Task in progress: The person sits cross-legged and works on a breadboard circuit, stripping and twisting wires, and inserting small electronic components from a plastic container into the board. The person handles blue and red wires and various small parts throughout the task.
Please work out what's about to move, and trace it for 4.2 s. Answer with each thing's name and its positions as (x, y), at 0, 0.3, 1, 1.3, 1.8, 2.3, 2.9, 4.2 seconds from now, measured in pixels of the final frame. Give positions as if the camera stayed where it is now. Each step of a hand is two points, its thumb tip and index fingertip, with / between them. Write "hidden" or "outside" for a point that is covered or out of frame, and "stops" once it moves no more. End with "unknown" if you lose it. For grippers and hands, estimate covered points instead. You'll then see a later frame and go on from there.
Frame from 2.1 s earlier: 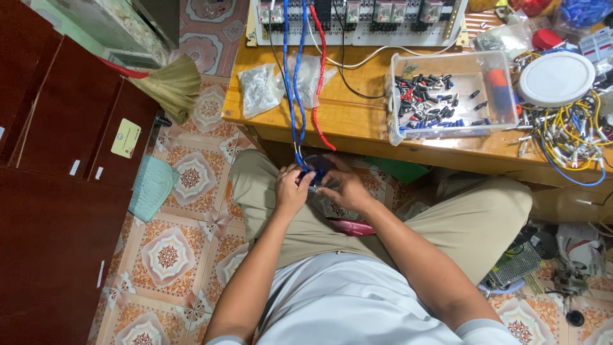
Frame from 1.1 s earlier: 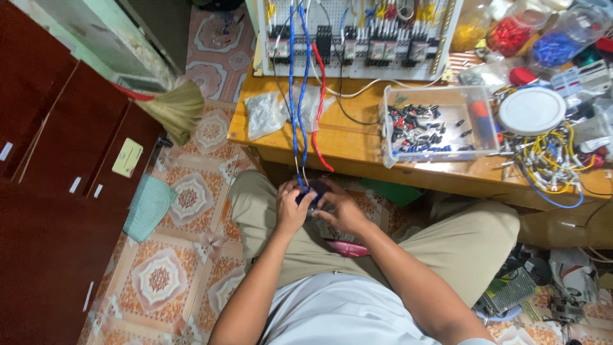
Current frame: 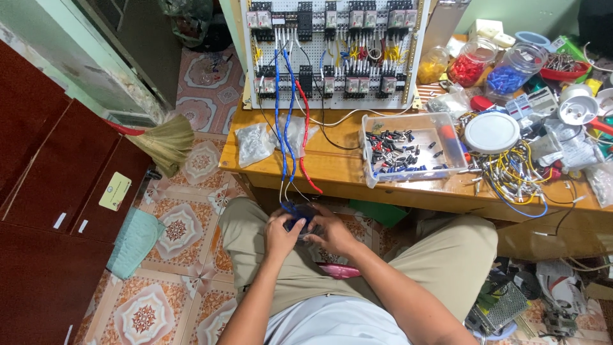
clear plastic jar of blue terminal sleeves: (299, 220) (298, 217) (298, 219) (293, 233) (299, 244) (295, 240) (298, 235) (297, 247)
pair of white wires: (284, 144) (285, 141) (288, 146) (287, 147) (293, 150) (301, 152) (297, 154) (307, 144)
left hand: (305, 219)/(296, 219) (295, 207)/(286, 205) (297, 214)/(297, 222) (283, 227)/(291, 234) (280, 222)/(296, 210) (279, 221)/(295, 212) (284, 211)/(296, 207) (277, 236)/(294, 239)
right hand: (306, 236)/(310, 229) (306, 234)/(310, 227) (304, 237)/(307, 227) (297, 249)/(303, 236) (281, 190)/(278, 191) (287, 167)/(290, 179) (279, 174)/(282, 180) (295, 166)/(291, 171)

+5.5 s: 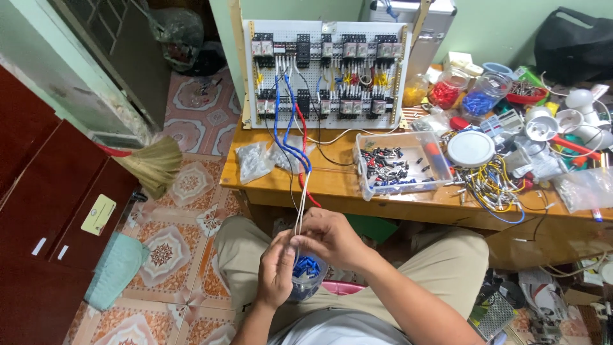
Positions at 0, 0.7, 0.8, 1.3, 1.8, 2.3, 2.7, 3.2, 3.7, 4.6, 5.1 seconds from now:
clear plastic jar of blue terminal sleeves: (306, 272) (317, 292) (317, 294) (315, 291) (313, 290) (311, 288) (309, 291) (301, 288) (298, 294) (295, 283) (290, 276)
pair of white wires: (306, 165) (299, 174) (296, 173) (295, 174) (294, 173) (296, 174) (294, 175) (297, 176) (290, 181) (295, 175) (289, 177)
left hand: (291, 247)/(306, 235) (303, 285)/(308, 292) (301, 285)/(307, 294) (300, 287)/(307, 294) (297, 288)/(307, 292) (294, 281)/(299, 293) (293, 284)/(301, 295) (285, 276)/(292, 291) (283, 282)/(290, 297) (281, 264)/(290, 272) (276, 257)/(286, 262)
right hand: (292, 241)/(295, 239) (294, 101)/(298, 105) (281, 86)/(287, 83) (276, 79)/(285, 87) (281, 81)/(280, 86) (277, 74)/(277, 85) (281, 86)/(279, 97) (284, 99)/(279, 110) (289, 81)/(275, 92) (284, 105)/(276, 113) (271, 123)/(267, 133)

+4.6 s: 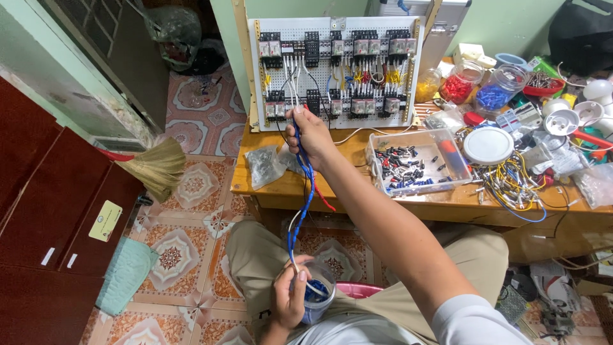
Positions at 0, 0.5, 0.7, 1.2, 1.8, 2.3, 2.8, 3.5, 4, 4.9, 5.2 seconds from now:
clear plastic jar of blue terminal sleeves: (315, 291) (309, 285) (304, 281) (300, 279) (299, 278) (301, 274) (304, 277) (315, 296) (315, 297) (318, 299) (318, 302)
pair of white wires: (309, 180) (303, 182) (304, 182) (304, 178) (306, 180) (305, 179) (301, 175) (298, 179) (297, 181) (296, 171) (296, 176)
left hand: (299, 273)/(309, 280) (294, 266)/(304, 270) (291, 262)/(299, 266) (287, 263)/(292, 259) (277, 255)/(294, 254) (281, 254)/(293, 240) (285, 257)/(300, 245) (296, 266)/(305, 249) (296, 271)/(305, 282) (301, 281)/(319, 275) (302, 285)/(317, 281)
right hand: (295, 107)/(287, 116) (282, 126)/(278, 137) (283, 131)/(276, 142) (288, 146)/(279, 159) (295, 162)/(288, 171) (296, 165)/(290, 174) (298, 174)/(291, 188) (295, 217)/(283, 231) (304, 205)/(307, 228) (289, 134)/(281, 148) (290, 159)/(287, 174)

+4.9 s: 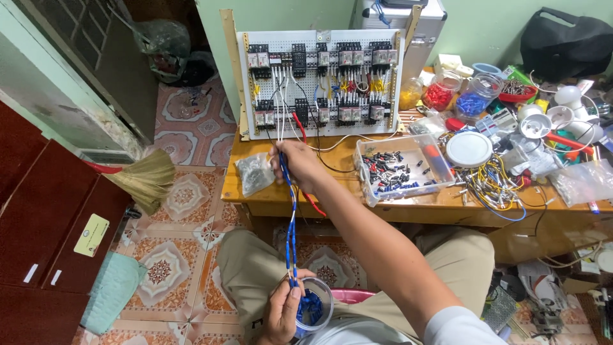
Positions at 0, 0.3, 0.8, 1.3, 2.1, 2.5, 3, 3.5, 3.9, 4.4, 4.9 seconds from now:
clear plastic jar of blue terminal sleeves: (311, 306) (312, 308) (312, 308) (311, 308) (316, 304) (310, 298) (318, 300) (316, 304) (317, 314) (315, 318) (304, 306)
pair of white wires: (286, 178) (287, 184) (293, 178) (290, 184) (292, 186) (292, 187) (296, 178) (293, 186) stops
left hand: (294, 288)/(312, 281) (295, 292)/(311, 288) (297, 291)/(312, 287) (294, 293)/(306, 296) (298, 276)/(317, 272) (288, 275)/(293, 253) (301, 276)/(319, 264) (296, 286)/(308, 262) (296, 288)/(305, 256) (299, 292)/(304, 307) (287, 279)/(306, 265)
right hand: (279, 143)/(271, 156) (280, 167)/(278, 181) (295, 150)/(280, 160) (291, 183)/(284, 195) (295, 185)/(289, 196) (297, 190)/(289, 201) (300, 180)/(293, 192) (297, 206)/(290, 221) (288, 235)/(287, 248) (294, 224)/(290, 234) (287, 221)/(282, 229)

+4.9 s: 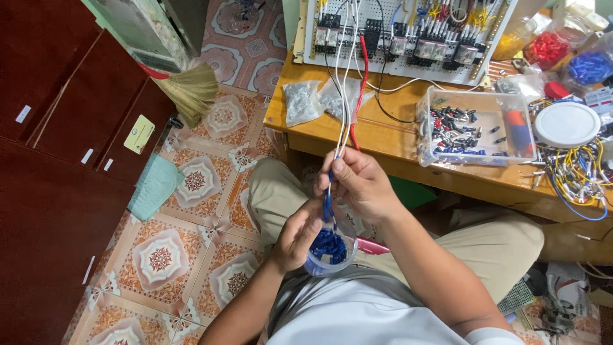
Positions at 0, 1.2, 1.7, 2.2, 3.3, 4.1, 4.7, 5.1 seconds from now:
clear plastic jar of blue terminal sleeves: (329, 246) (337, 268) (330, 269) (335, 267) (342, 274) (333, 256) (321, 246) (299, 235)
pair of white wires: (345, 125) (343, 127) (338, 132) (339, 131) (385, 118) (417, 118) (429, 119) (376, 134)
left hand: (318, 216)/(339, 207) (326, 232)/(324, 249) (318, 240)/(339, 221) (323, 232)/(333, 245) (339, 241)/(362, 244) (328, 230)/(345, 231) (314, 224)/(333, 225) (288, 212)/(307, 211)
right hand: (331, 158)/(322, 165) (334, 164)/(323, 182) (320, 210)/(310, 220) (333, 230)/(306, 221) (354, 182)/(350, 181) (390, 164)/(384, 163) (402, 153)/(396, 152) (375, 201)/(371, 212)

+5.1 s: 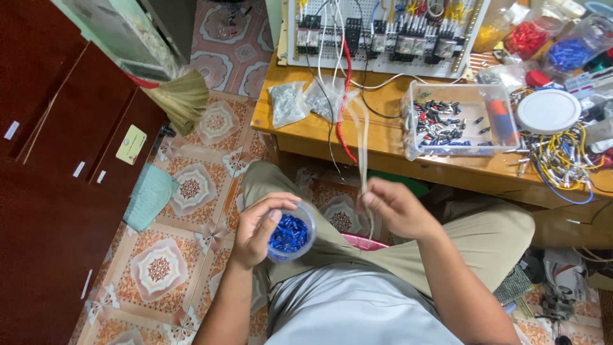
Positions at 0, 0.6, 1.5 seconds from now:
clear plastic jar of blue terminal sleeves: (289, 233) (328, 230) (560, 283)
pair of white wires: (362, 129) (352, 110) (352, 110)
left hand: (277, 211)/(296, 209) (317, 211)/(330, 206) (427, 218)/(420, 197)
right hand: (363, 196)/(360, 207) (380, 195)/(375, 184) (556, 300)/(568, 293)

